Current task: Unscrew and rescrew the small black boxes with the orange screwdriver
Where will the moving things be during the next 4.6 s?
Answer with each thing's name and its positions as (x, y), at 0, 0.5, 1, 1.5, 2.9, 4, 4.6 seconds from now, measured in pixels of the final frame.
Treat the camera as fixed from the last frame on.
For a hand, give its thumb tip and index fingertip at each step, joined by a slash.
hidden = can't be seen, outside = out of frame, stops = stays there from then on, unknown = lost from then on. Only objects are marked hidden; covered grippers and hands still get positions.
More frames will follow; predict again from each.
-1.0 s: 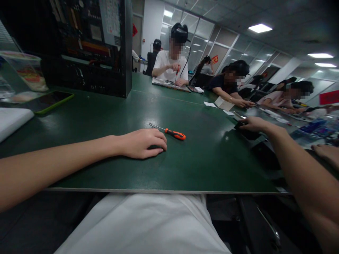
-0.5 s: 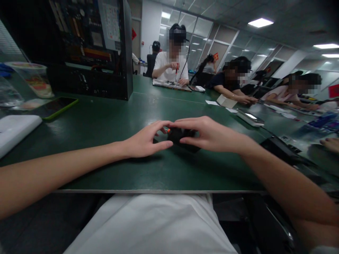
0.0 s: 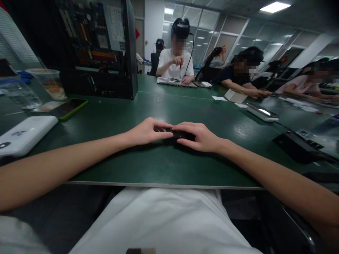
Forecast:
small black box: (183, 138) (181, 137) (177, 135) (179, 136) (176, 142) (175, 137) (174, 136)
left hand: (173, 137)/(177, 130) (173, 136)/(176, 129) (173, 135)/(176, 129) (175, 143)/(178, 126) (175, 144)/(177, 134) (175, 139)/(172, 123) (181, 144)/(173, 121)
right hand: (179, 143)/(172, 132) (187, 133)/(188, 133) (185, 135)/(190, 136) (193, 133)/(193, 131) (188, 145)/(175, 143) (186, 141)/(178, 141) (185, 135)/(182, 130)

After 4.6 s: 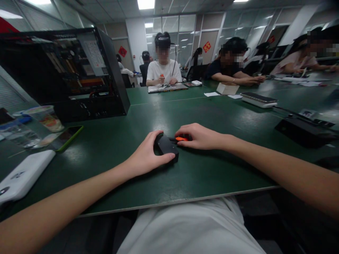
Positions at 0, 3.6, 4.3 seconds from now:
orange and black screwdriver: (177, 139) hidden (174, 125)

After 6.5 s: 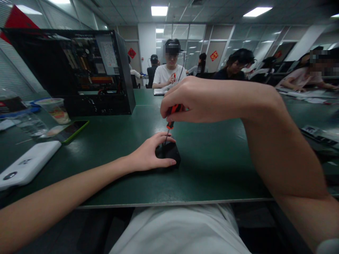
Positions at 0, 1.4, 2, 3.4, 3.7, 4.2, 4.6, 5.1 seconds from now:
orange and black screwdriver: (170, 123) (174, 123) (200, 136) (191, 138) stops
small black box: (169, 153) (169, 153) (166, 158) stops
left hand: (176, 164)/(176, 144) (173, 164)/(173, 142) (171, 175)/(170, 151) (173, 170)/(172, 154) stops
right hand: (170, 117)/(170, 125) (169, 120)/(169, 120) (194, 132)/(189, 127) (184, 135)/(185, 130) (186, 137)/(185, 128) (184, 127)/(189, 124) (184, 134)/(184, 126) (185, 134)/(182, 130)

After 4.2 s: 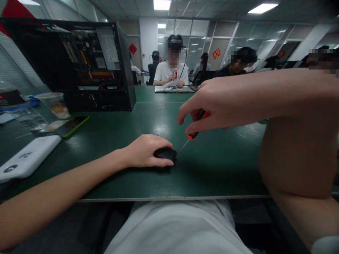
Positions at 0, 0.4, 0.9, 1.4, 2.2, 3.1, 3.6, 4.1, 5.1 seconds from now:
orange and black screwdriver: (192, 135) (192, 135) (191, 135) (191, 135) (193, 157) (199, 157) (208, 149) (200, 150) (179, 129)
small black box: (166, 155) (166, 156) (166, 155) (166, 155) (167, 155) (167, 155) (167, 154) (166, 153) (165, 132)
left hand: (173, 165)/(172, 151) (173, 165)/(172, 151) (173, 165)/(172, 151) (173, 165)/(172, 151) (174, 168)/(173, 151) (175, 166)/(174, 150) (175, 164)/(175, 150) (174, 164)/(175, 150) (171, 138)/(170, 127)
right hand: (186, 123)/(190, 120) (186, 130)/(185, 123) (186, 131)/(183, 127) (186, 131)/(183, 127) (207, 162)/(208, 166) (216, 164)/(199, 159) (216, 153)/(203, 150) (206, 153)/(194, 149) (173, 133)/(175, 132)

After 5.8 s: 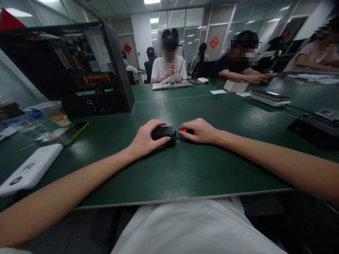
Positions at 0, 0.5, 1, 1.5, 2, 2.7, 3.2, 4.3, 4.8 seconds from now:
orange and black screwdriver: (183, 131) (187, 131) (185, 129) (186, 129) (182, 129) (181, 129) hidden hidden (189, 137)
small black box: (165, 135) (169, 136) (169, 135) (170, 135) (170, 137) (171, 137) (168, 140) (168, 147) (236, 95)
flat black box lid: hidden hidden hidden hidden hidden hidden (168, 126) (150, 138) (159, 143)
left hand: (170, 138)/(167, 126) (172, 139)/(172, 128) (171, 135)/(171, 126) (171, 140)/(169, 127) (168, 139)/(167, 130) (172, 140)/(170, 131) (165, 124)/(163, 128) (154, 134)/(155, 133) (158, 138)/(157, 139)
right hand: (179, 134)/(180, 133) (185, 135)/(183, 130) (185, 136)/(183, 131) (184, 133)/(182, 129) (183, 136)/(177, 131) (183, 127)/(180, 125) (175, 144)/(169, 124) (167, 155)/(158, 139) (231, 97)/(237, 88)

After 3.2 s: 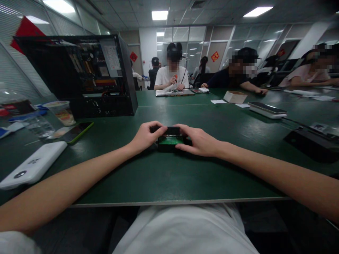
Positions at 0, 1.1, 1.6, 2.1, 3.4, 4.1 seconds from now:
small black box: (171, 143) (171, 150) (235, 105) (268, 120) hidden hidden
flat black box lid: (171, 131) (152, 141) (161, 147) (165, 145) (266, 110) (275, 119)
left hand: (168, 128)/(166, 132) (156, 137)/(157, 137) (160, 141)/(159, 142) (167, 141)/(166, 139) (174, 144)/(176, 143) (174, 146)/(176, 148)
right hand: (176, 148)/(172, 129) (169, 158)/(161, 141) (230, 107)/(236, 99) (248, 110)/(252, 110) (269, 108)/(275, 108) (264, 119)/(270, 117)

